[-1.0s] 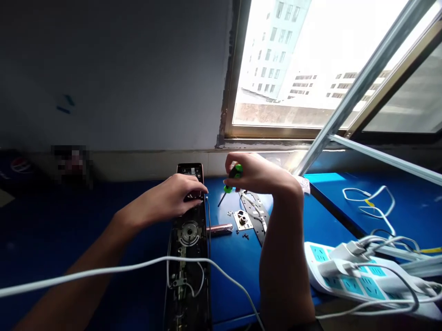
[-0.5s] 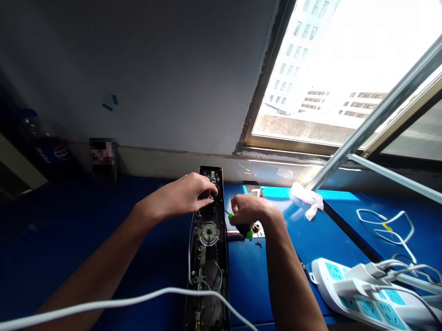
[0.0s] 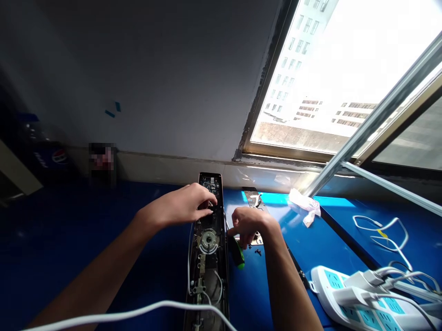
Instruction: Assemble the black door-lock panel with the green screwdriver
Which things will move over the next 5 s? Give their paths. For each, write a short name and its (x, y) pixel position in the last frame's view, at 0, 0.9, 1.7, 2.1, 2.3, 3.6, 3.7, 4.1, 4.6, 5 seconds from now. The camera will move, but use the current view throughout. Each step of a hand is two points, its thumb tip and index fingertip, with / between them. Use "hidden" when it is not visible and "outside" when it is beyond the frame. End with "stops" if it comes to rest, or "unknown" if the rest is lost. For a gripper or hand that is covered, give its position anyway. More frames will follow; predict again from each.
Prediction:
black plastic bracket: hidden hidden hidden hidden hidden hidden hidden hidden (265, 256) (269, 265)
left hand: (211, 212)/(219, 209) (213, 211)/(218, 209) (213, 212)/(219, 207) (213, 212)/(220, 208) (213, 213)/(220, 209) (203, 202)/(210, 204) (203, 202)/(209, 204) (212, 198)/(216, 197) (253, 234)/(254, 233) (257, 247)/(255, 247)
right hand: (231, 236)/(239, 236) (226, 226)/(226, 218) (232, 226)/(230, 221) (233, 214)/(230, 208) (229, 214)/(227, 211) (216, 212)/(218, 213) (216, 211)/(219, 214) (229, 221)/(236, 227) (274, 251)/(282, 259) (279, 261)/(282, 266)

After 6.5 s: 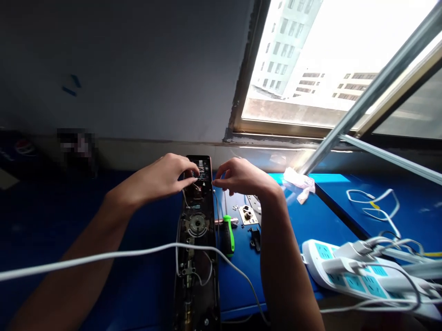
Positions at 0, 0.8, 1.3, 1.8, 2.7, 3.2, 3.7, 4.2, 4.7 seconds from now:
small square metal-framed part: hidden hidden hidden (219, 189) (232, 198) (232, 198) (230, 202) stops
left hand: (198, 179)/(201, 177) (186, 187)/(190, 192) (186, 185)/(192, 190) (199, 177)/(203, 177) (221, 197)/(222, 200) (220, 195)/(221, 199) (207, 183)/(212, 184) (188, 183)/(196, 182) (186, 179)/(183, 179)
right hand: (216, 185)/(217, 188) (208, 191)/(196, 193) (205, 191)/(198, 197) (221, 191)/(220, 185) (227, 198)/(228, 196) (226, 197)/(227, 196) (230, 167)/(232, 168) (218, 200)/(224, 196) (218, 191)/(222, 190)

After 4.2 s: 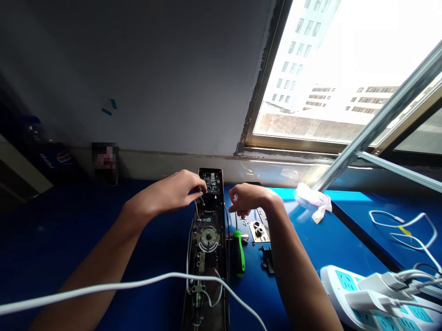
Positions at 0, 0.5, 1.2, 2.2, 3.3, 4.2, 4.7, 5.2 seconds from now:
green and black screwdriver: (238, 245) (238, 245) (241, 232) (214, 182) (239, 155) (230, 162) (238, 167) (250, 175)
left hand: (202, 195)/(209, 195) (201, 192)/(198, 191) (205, 192)/(203, 192) (209, 183)/(218, 176) (210, 187)/(216, 172) (220, 206)/(222, 178) (221, 215)/(224, 183) (225, 228)/(231, 187)
right hand: (230, 213)/(235, 210) (230, 205)/(234, 204) (234, 209)/(234, 198) (219, 168)/(228, 173) (234, 158)/(245, 130) (224, 164)/(224, 142) (225, 167)/(229, 149) (233, 171)/(241, 166)

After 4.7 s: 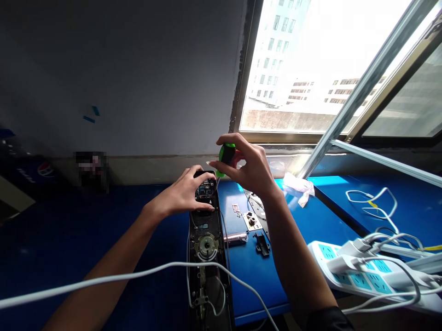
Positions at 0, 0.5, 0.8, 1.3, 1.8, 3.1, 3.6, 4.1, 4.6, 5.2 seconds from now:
green and black screwdriver: (224, 163) (234, 168) (235, 168) (230, 166) (230, 166) (230, 162) (229, 161) (232, 162) (245, 156) (266, 182)
left hand: (215, 209)/(216, 180) (220, 220)/(222, 183) (219, 220)/(224, 184) (220, 216)/(224, 183) (216, 214)/(219, 182) (213, 201)/(216, 180) (209, 190)/(214, 186) (212, 191)/(216, 189) (219, 193)/(219, 193) (241, 208)/(244, 213)
right hand: (213, 164)/(216, 148) (221, 166)/(226, 161) (221, 166)/(228, 161) (209, 169)/(223, 160) (220, 170)/(220, 160) (224, 165)/(214, 147) (223, 170)/(215, 149) (227, 165)/(215, 146) (246, 159)/(236, 135) (263, 182)/(253, 170)

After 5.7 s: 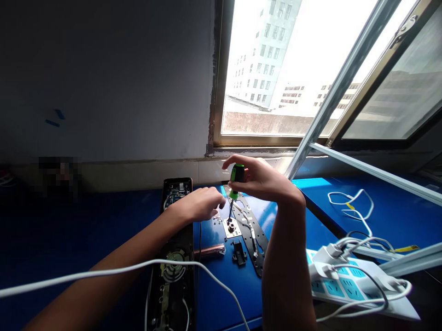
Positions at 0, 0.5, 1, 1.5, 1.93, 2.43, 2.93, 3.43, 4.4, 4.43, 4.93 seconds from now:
green and black screwdriver: (235, 186) (182, 162) (147, 173) (149, 173) (156, 173) (154, 173) (155, 172) (144, 176) (157, 179) (158, 179) (160, 176)
left hand: (217, 213)/(220, 214) (165, 189)/(174, 185) (153, 202)/(166, 196) (161, 201)/(167, 196) (163, 202)/(169, 196) (164, 204)/(168, 199) unknown
right hand: (232, 186)/(223, 173) (177, 161)/(182, 132) (142, 175)/(134, 148) (141, 174)/(136, 148) (138, 171)/(147, 153) (137, 169)/(142, 150) (140, 168)/(145, 151) (141, 176)/(129, 160) (158, 183)/(138, 167) (157, 182)/(140, 168) (157, 179)/(140, 165)

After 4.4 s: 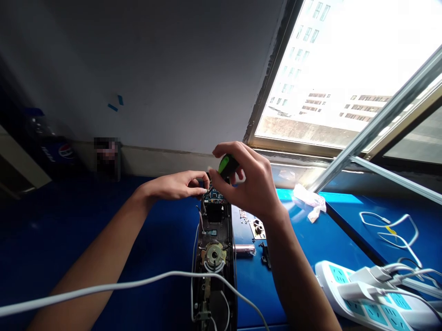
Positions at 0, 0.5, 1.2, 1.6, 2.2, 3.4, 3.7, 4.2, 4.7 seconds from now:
green and black screwdriver: (224, 170) (226, 168) (226, 166) (226, 166) (229, 168) (290, 177) (281, 190) (280, 189) (268, 153)
left hand: (211, 194)/(208, 190) (211, 193)/(208, 191) (210, 192)/(208, 190) (211, 191)/(208, 190) (205, 186)/(207, 185) (248, 204)/(247, 209) (251, 213)/(250, 218) (255, 208)/(254, 215) (226, 191)/(228, 179)
right hand: (220, 173)/(212, 157) (220, 170)/(213, 155) (215, 169)/(213, 154) (218, 170)/(213, 153) (220, 171)/(215, 152) (286, 176)/(279, 154) (279, 188)/(268, 174) (277, 188)/(268, 172) (264, 153)/(270, 127)

